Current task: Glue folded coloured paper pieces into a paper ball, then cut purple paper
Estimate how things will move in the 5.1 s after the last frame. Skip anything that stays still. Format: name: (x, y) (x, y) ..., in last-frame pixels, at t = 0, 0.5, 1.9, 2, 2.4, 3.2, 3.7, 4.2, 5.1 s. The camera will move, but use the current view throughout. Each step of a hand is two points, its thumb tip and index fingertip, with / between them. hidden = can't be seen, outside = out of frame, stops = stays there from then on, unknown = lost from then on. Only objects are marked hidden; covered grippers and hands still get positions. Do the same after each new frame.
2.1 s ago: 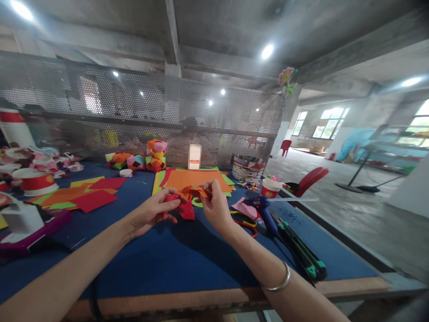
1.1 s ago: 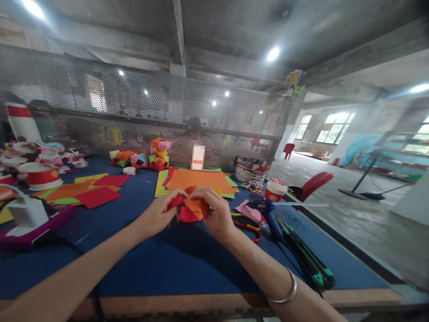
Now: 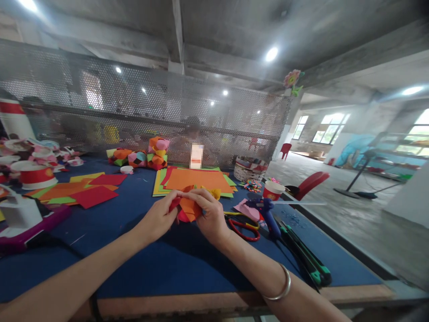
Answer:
multicoloured paper ball assembly: (184, 207) (174, 195) (175, 198) (175, 199) (180, 195) (178, 204) (177, 202) (178, 206) (177, 207)
folded orange paper piece: (189, 207) (180, 190) (180, 191) (180, 191) (182, 188) hidden hidden hidden hidden
folded green paper piece: hidden (203, 196) (205, 188) (208, 187) (209, 187) (199, 189) (202, 187) (191, 194) (183, 201)
left hand: (180, 208)/(188, 200) (181, 192)/(179, 191) (177, 190)/(180, 185) (179, 190)/(180, 186) (174, 198)/(175, 190) (169, 194)/(171, 193) (167, 193)/(176, 189) (171, 196)/(180, 193) (169, 196)/(177, 193)
right hand: (195, 203)/(177, 194) (211, 201)/(199, 185) (208, 189)/(207, 186) (209, 186)/(208, 185) (207, 186)/(207, 185) (206, 187)/(208, 189) (209, 191)/(200, 175) (202, 197)/(187, 184) (192, 205)/(176, 190)

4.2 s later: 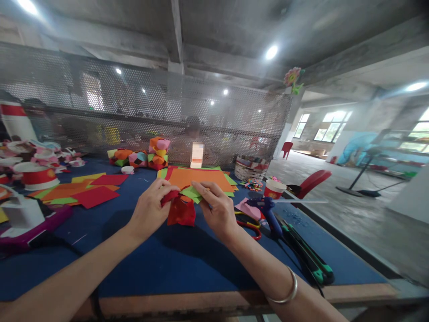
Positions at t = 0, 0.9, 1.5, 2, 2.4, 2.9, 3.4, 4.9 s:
folded green paper piece: (192, 193) (183, 200) (186, 203) (195, 199) (191, 202) (195, 204) (191, 211) (185, 213)
left hand: (172, 195)/(180, 192) (170, 195)/(177, 193) (179, 197)/(175, 191) (177, 182)/(181, 184) (184, 200)/(183, 190) (189, 197)/(188, 191) (179, 184)/(185, 191) (174, 190)/(173, 178)
right hand: (202, 196)/(187, 183) (192, 205)/(177, 189) (190, 202)/(182, 194) (191, 201)/(190, 197) (190, 200)/(182, 195) (188, 204)/(180, 196) (183, 201)/(184, 193) (178, 206)/(179, 210)

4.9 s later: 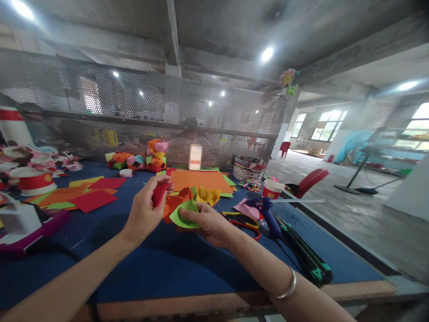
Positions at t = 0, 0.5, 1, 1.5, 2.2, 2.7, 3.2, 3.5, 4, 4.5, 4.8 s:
multicoloured paper ball assembly: (173, 204) (179, 202) (181, 206) (172, 209) (176, 208) (177, 211) (177, 211) (176, 210) (173, 203) (170, 198) (174, 193)
folded green paper piece: (184, 215) (187, 209) (189, 216) (195, 202) (195, 207) (190, 209) (188, 212) (186, 215) (182, 194) (179, 186) (178, 183)
folded red paper piece: hidden hidden hidden hidden hidden hidden hidden hidden (194, 211) (184, 209) (185, 205)
left hand: (172, 193)/(171, 180) (177, 207)/(179, 179) (186, 210)/(184, 194) (181, 204)/(182, 196) (183, 203)/(181, 196) (179, 205)/(184, 200) (171, 210)/(184, 202) (170, 212)/(184, 200) (182, 201)/(179, 194) (182, 197)/(179, 193) (184, 202)/(178, 193)
right hand: (176, 208)/(178, 212) (178, 203)/(181, 210) (192, 207)/(182, 205) (193, 199)/(186, 199) (199, 204)/(182, 195) (195, 206)/(176, 191) (189, 212)/(174, 192) (188, 215)/(173, 192) (182, 209)/(190, 186) (170, 213)/(174, 206) (182, 203)/(182, 208)

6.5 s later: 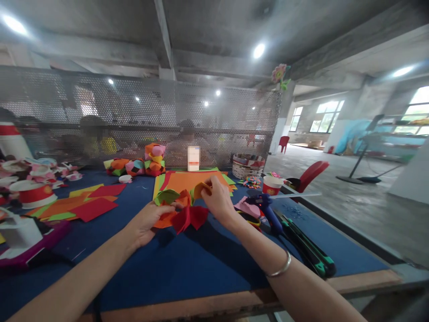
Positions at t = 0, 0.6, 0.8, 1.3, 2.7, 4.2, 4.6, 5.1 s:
multicoloured paper ball assembly: (166, 207) (169, 207) (167, 207) (169, 207) (173, 207) (176, 206) stops
folded yellow paper piece: (200, 190) (194, 195) (190, 199) (188, 202) (185, 203) (179, 193) (171, 198) (167, 200)
folded red paper piece: (181, 219) (181, 219) (181, 219) (181, 219) (181, 219) (191, 203) stops
left hand: (179, 210)/(180, 204) (175, 204)/(176, 191) (171, 202)/(172, 192) (169, 198)/(169, 192) (168, 204)/(171, 197) (180, 201)/(172, 184) (172, 201)/(177, 190) (166, 202)/(173, 192)
right hand: (206, 191)/(201, 187) (199, 199)/(189, 187) (196, 204)/(185, 191) (189, 206)/(182, 196) (191, 208)/(184, 201) (193, 205)/(185, 202) (194, 212)/(181, 199) (195, 214)/(182, 194)

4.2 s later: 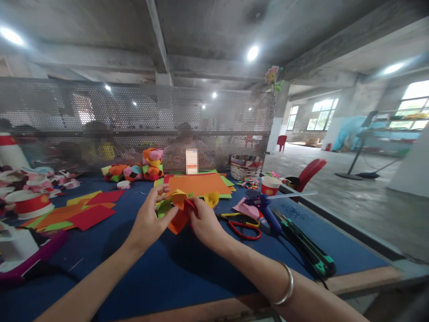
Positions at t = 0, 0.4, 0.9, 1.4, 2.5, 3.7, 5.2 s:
multicoloured paper ball assembly: (174, 210) (176, 211) (174, 209) (173, 210) (172, 209) (177, 212) (151, 210)
folded yellow paper piece: (177, 198) (168, 203) (164, 206) (163, 207) (162, 198) (168, 201) (143, 202)
folded red paper piece: (188, 207) (183, 208) (184, 207) (185, 206) (184, 205) (189, 205) (160, 202)
left hand: (178, 206)/(170, 188) (170, 206)/(175, 194) (164, 207)/(171, 197) (162, 209)/(171, 198) (169, 200)/(169, 195) (173, 204)/(174, 203) (157, 202)/(146, 204)
right hand: (192, 209)/(183, 206) (193, 216)/(180, 203) (193, 218)/(180, 198) (191, 216)/(181, 199) (178, 211)/(184, 192) (192, 211)/(184, 212) (197, 206)/(198, 211)

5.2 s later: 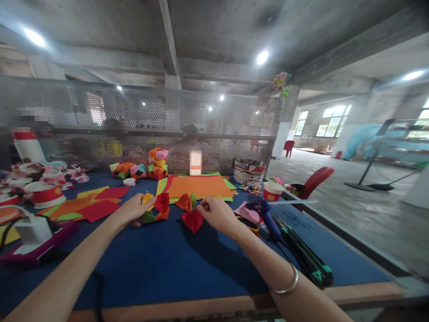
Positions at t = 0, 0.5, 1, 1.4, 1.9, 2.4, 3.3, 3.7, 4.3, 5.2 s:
folded red paper piece: (192, 220) (189, 209) (184, 226) (182, 231) (182, 228) (179, 211) (184, 215) (185, 215) (184, 215) (179, 206)
folded orange and green paper piece: (186, 202) (186, 202) (186, 202) (186, 202) (190, 198) (190, 205) (196, 206) (196, 207) (194, 208) (192, 201)
left hand: (161, 200)/(150, 201) (183, 186)/(180, 193) (191, 205)/(197, 217) (197, 212)/(198, 222) (199, 218)/(198, 224) (192, 212)/(190, 210) (193, 213)/(193, 207) (194, 214)/(193, 207) (195, 212)/(193, 203) (189, 200)/(187, 193)
right hand: (199, 206)/(199, 211) (200, 202)/(195, 206) (189, 210)/(184, 213) (192, 194)/(188, 201) (193, 194)/(194, 195) (193, 215)/(191, 208) (204, 205)/(192, 193) (202, 207)/(192, 194) (201, 209)/(190, 194) (199, 195)/(193, 193)

